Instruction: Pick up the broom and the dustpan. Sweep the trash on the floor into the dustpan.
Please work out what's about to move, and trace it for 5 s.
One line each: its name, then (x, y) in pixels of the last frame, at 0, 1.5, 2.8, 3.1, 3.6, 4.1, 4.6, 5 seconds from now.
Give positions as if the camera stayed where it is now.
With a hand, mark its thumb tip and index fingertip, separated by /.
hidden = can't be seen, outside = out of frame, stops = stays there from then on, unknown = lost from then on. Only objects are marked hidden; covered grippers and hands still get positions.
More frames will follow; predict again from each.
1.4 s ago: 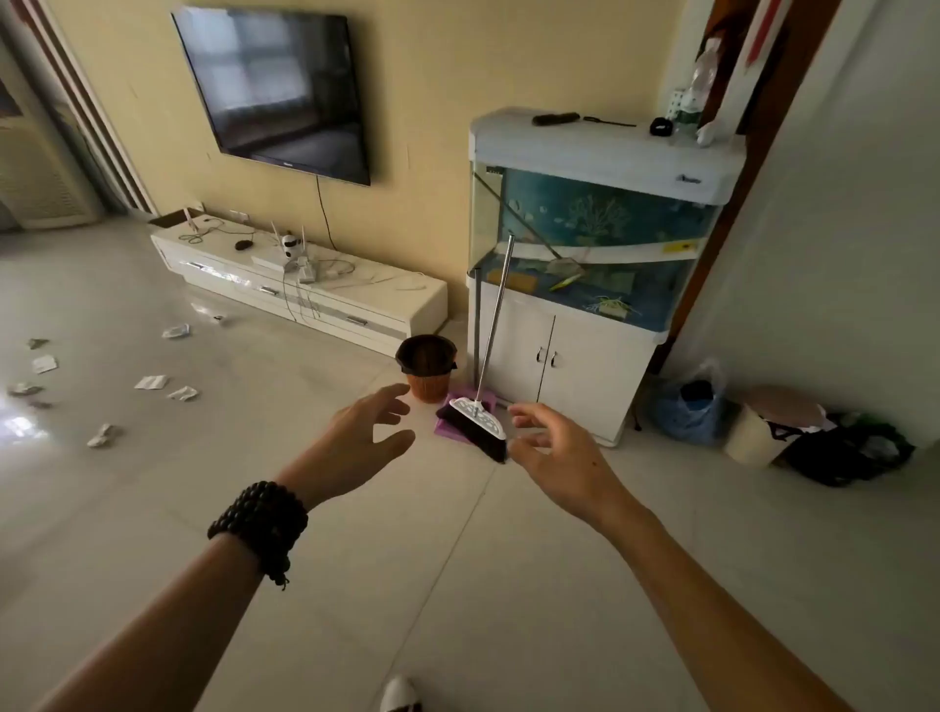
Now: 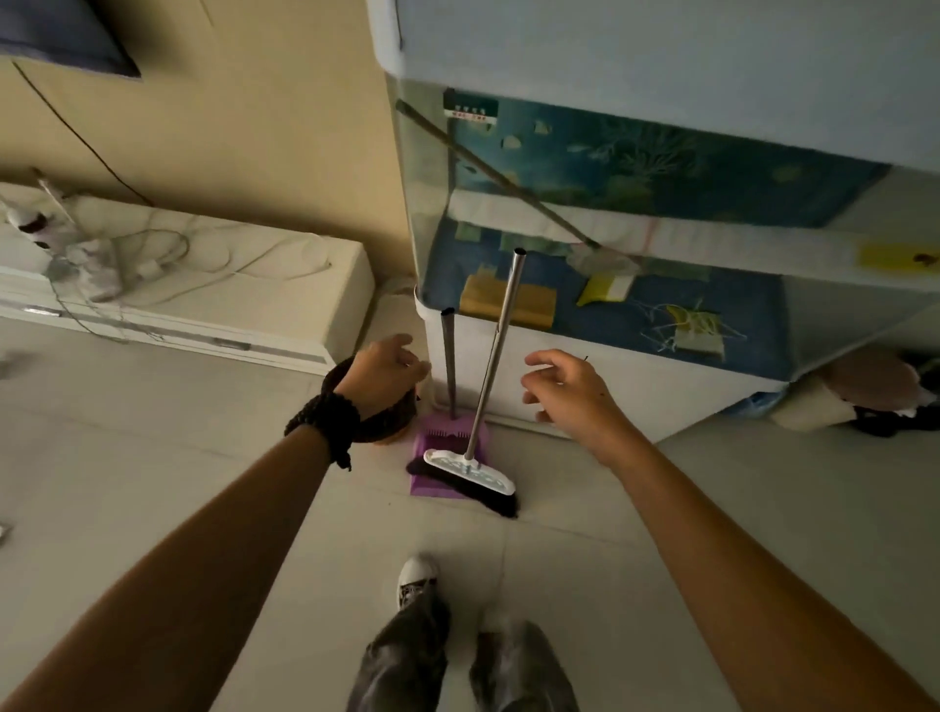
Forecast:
broom with metal handle: (486, 393) (450, 451) outside outside outside outside outside outside
purple long-handled dustpan: (446, 440) (378, 521) outside outside outside outside outside outside
left hand: (425, 365)/(412, 349) (269, 438)/(269, 457) outside outside outside outside outside outside
right hand: (528, 379)/(520, 361) (418, 436)/(422, 436) outside outside outside outside outside outside

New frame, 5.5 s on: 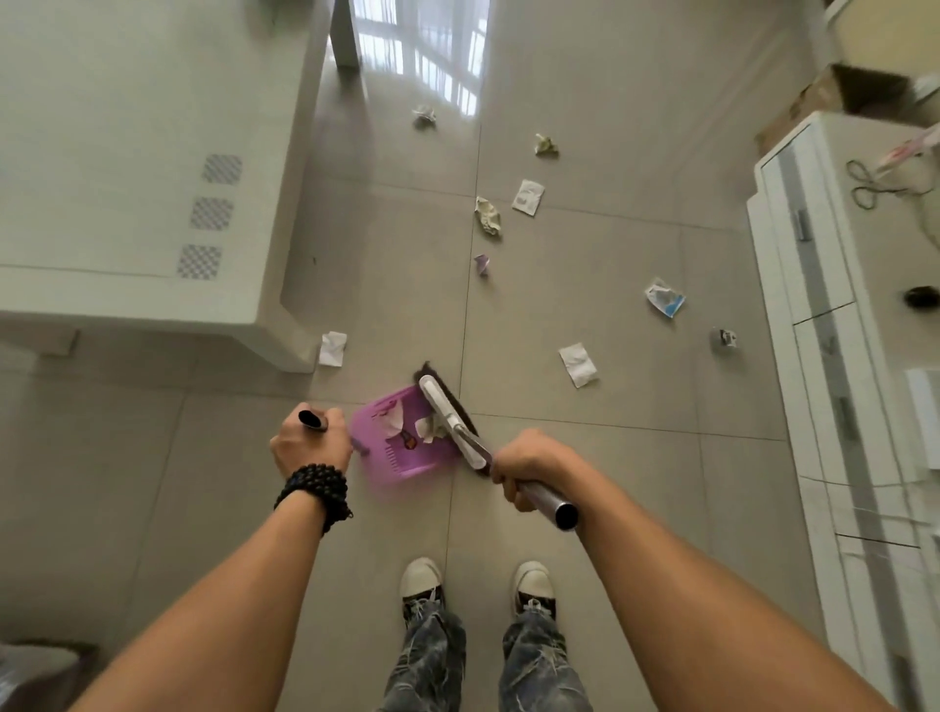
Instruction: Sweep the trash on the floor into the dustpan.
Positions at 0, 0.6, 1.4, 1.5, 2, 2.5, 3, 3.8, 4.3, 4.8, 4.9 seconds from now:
broom with metal handle: (482, 449) (405, 339) (221, 373) (226, 389) (361, 366) (654, 340) (682, 315) (805, 207) (796, 210) (854, 200) (876, 207)
purple long-handled dustpan: (397, 437) (252, 435) (153, 404) (140, 410) (238, 413) (473, 318) (564, 273) (661, 174) (709, 181) (735, 181) (733, 182)
crumpled white paper scrap: (391, 420) (297, 428) (270, 423) (269, 424) (334, 413) (439, 346) (483, 337) hidden hidden hidden hidden
crumpled cream paper wad: (429, 427) (273, 440) (170, 410) (159, 416) (250, 426) (480, 333) (567, 283) hidden hidden hidden hidden
small white paper packet: (332, 348) (332, 348) (148, 365) (133, 385) (280, 408) (509, 327) (591, 283) hidden hidden hidden hidden
flat white paper wrapper: (579, 364) (579, 364) (579, 364) (579, 364) (579, 364) (579, 364) (579, 364) (666, 171) (713, 177) (735, 172) (733, 173)
blue and white wrapper: (665, 298) (665, 298) (665, 298) (665, 298) (665, 298) (665, 298) (665, 298) (665, 298) (789, 178) (745, 182) (742, 184)
left hand: (330, 414)/(336, 429) (146, 443)/(163, 456) (64, 409)/(79, 419) (58, 417)/(74, 426) (149, 412)/(154, 422) (412, 290)/(411, 305) (524, 231)/(523, 244) (625, 135)/(625, 145) (673, 132)/(672, 138) (700, 134)/(702, 139) (698, 133)/(697, 138)
right hand: (509, 478)/(501, 481) (425, 371)/(425, 373) (261, 389)/(254, 385) (262, 385)/(251, 384) (401, 402)/(386, 404) (663, 376)/(652, 379) (687, 343)/(681, 349) (804, 227)/(802, 229) (790, 233)/(785, 237) (881, 223)/(864, 224) (894, 227)/(883, 227)

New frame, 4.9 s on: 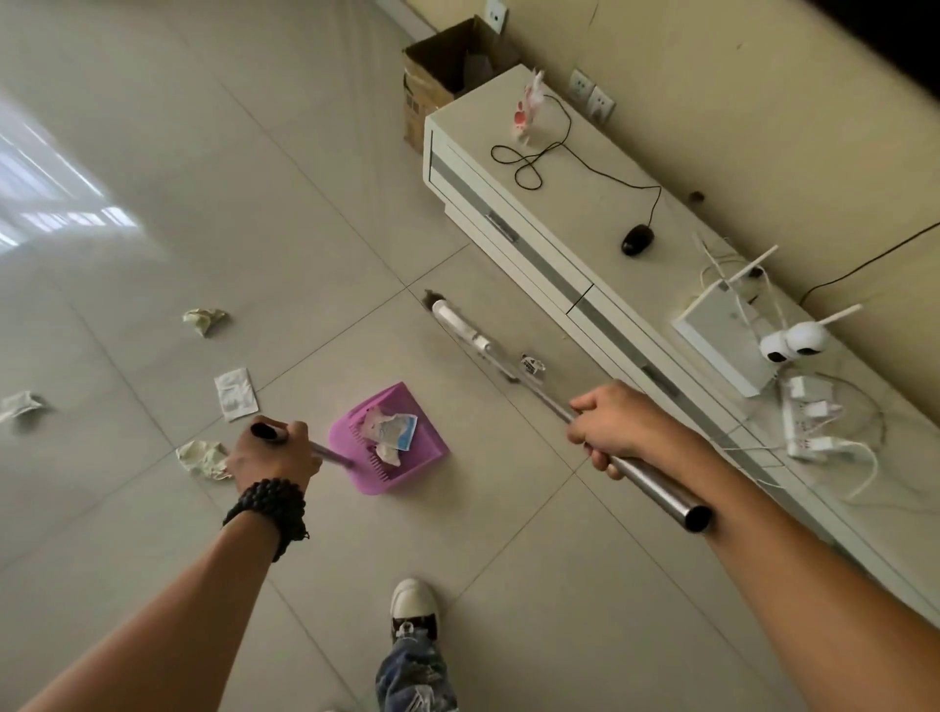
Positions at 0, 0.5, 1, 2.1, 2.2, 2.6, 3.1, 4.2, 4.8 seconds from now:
broom with metal handle: (543, 396) (558, 393) (445, 453) outside outside outside outside outside outside
purple long-handled dustpan: (383, 439) (394, 418) (364, 430) outside outside outside outside outside outside
flat white paper wrapper: (374, 427) (387, 405) hidden hidden hidden hidden hidden hidden hidden
blue and white wrapper: (395, 430) (408, 411) (363, 421) outside outside outside hidden hidden hidden
small black and white wrapper: (532, 366) (532, 366) (389, 428) outside outside outside hidden hidden hidden
flat white printed packet: (235, 393) (235, 393) (235, 393) (235, 393) (235, 393) outside outside outside outside
long crumpled yellowish wrapper: (204, 460) (204, 460) (204, 460) (204, 460) (204, 460) outside outside outside outside
small purple wrapper: (246, 522) (246, 522) (246, 522) (246, 522) (246, 522) (246, 522) (246, 522) outside hidden
left hand: (289, 429)/(295, 436) (315, 403)/(321, 409) (300, 420)/(316, 438) outside outside outside outside outside outside
right hand: (578, 435)/(567, 408) (580, 420)/(581, 420) (477, 493)/(472, 495) (29, 524)/(47, 526) (25, 533)/(28, 545) outside outside outside outside

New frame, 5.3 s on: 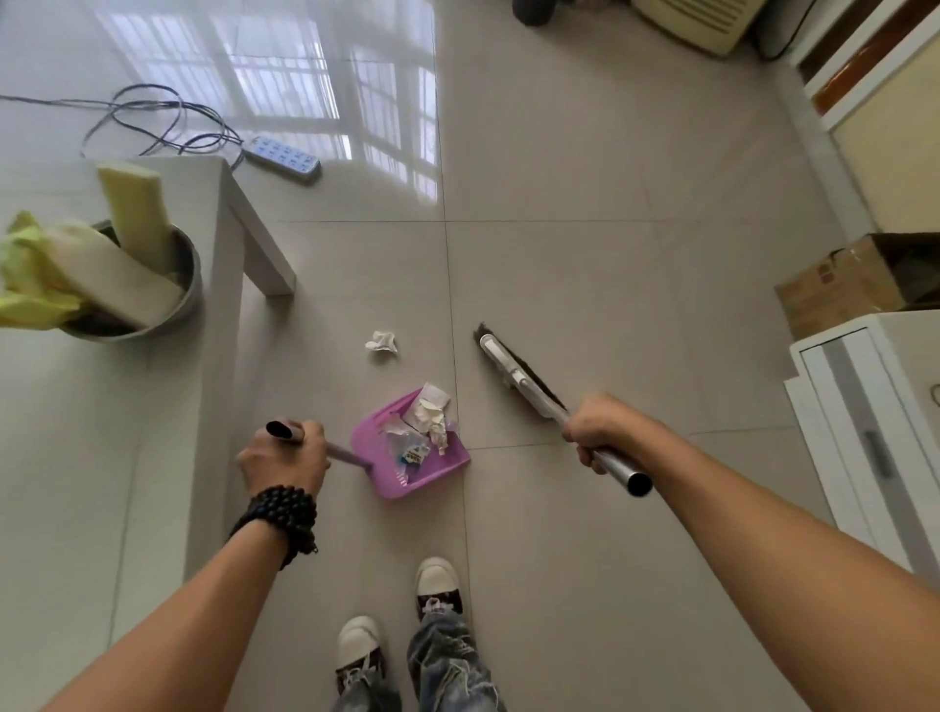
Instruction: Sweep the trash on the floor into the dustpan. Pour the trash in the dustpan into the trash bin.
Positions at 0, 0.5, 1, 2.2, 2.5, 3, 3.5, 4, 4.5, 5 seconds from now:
broom with metal handle: (546, 407) (485, 406) (392, 310) (517, 459) outside hidden hidden hidden hidden hidden
purple long-handled dustpan: (405, 445) (373, 447) (284, 446) (399, 420) (599, 556) outside hidden hidden hidden hidden
long crumpled yellowish wrapper: (432, 426) (366, 431) (279, 436) (404, 407) (583, 505) outside hidden hidden hidden hidden
crumpled yellowish paper ball: (508, 379) (420, 437) (380, 448) hidden hidden hidden hidden hidden hidden hidden
left hand: (304, 427)/(319, 444) (260, 433)/(270, 443) (155, 451)/(168, 461) (315, 362)/(328, 382) (517, 449)/(518, 483) outside unknown
right hand: (578, 440)/(576, 446) (560, 434)/(562, 443) (421, 327)/(417, 331) (589, 485)/(589, 491) outside unknown

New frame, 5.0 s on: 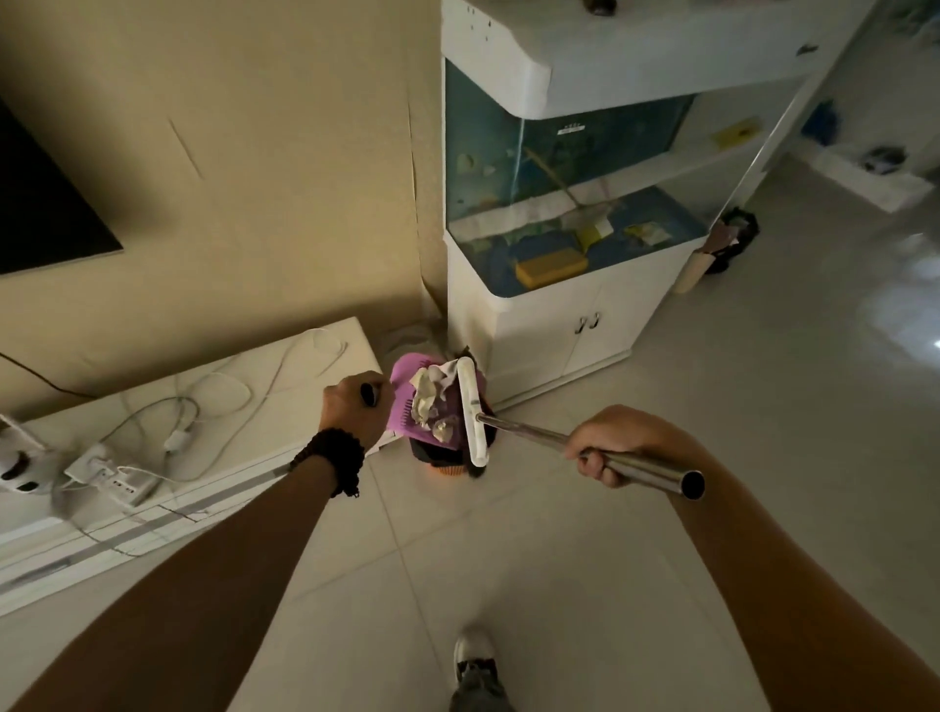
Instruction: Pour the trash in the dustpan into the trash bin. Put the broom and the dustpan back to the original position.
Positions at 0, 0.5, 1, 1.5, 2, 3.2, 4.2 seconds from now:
broom with metal handle: (523, 429) (549, 385) (562, 391) (572, 392) (594, 390) (613, 377) (680, 268)
purple long-handled dustpan: (425, 401) (449, 354) (455, 353) (464, 346) (477, 351) (498, 353) (626, 332)
long crumpled yellowish wrapper: (425, 393) (451, 366) (462, 393) hidden hidden hidden hidden
left hand: (380, 389)/(390, 402) (424, 395)/(428, 393) (433, 403)/(437, 397) (432, 413)/(438, 404) (448, 417)/(453, 409) (473, 389)/(475, 387) (601, 273)/(592, 275)
right hand: (570, 458)/(576, 459) (586, 398)/(592, 395) (601, 404)/(604, 402) (610, 404)/(609, 403) (636, 405)/(642, 406) (645, 377)/(640, 373) (685, 234)/(664, 232)

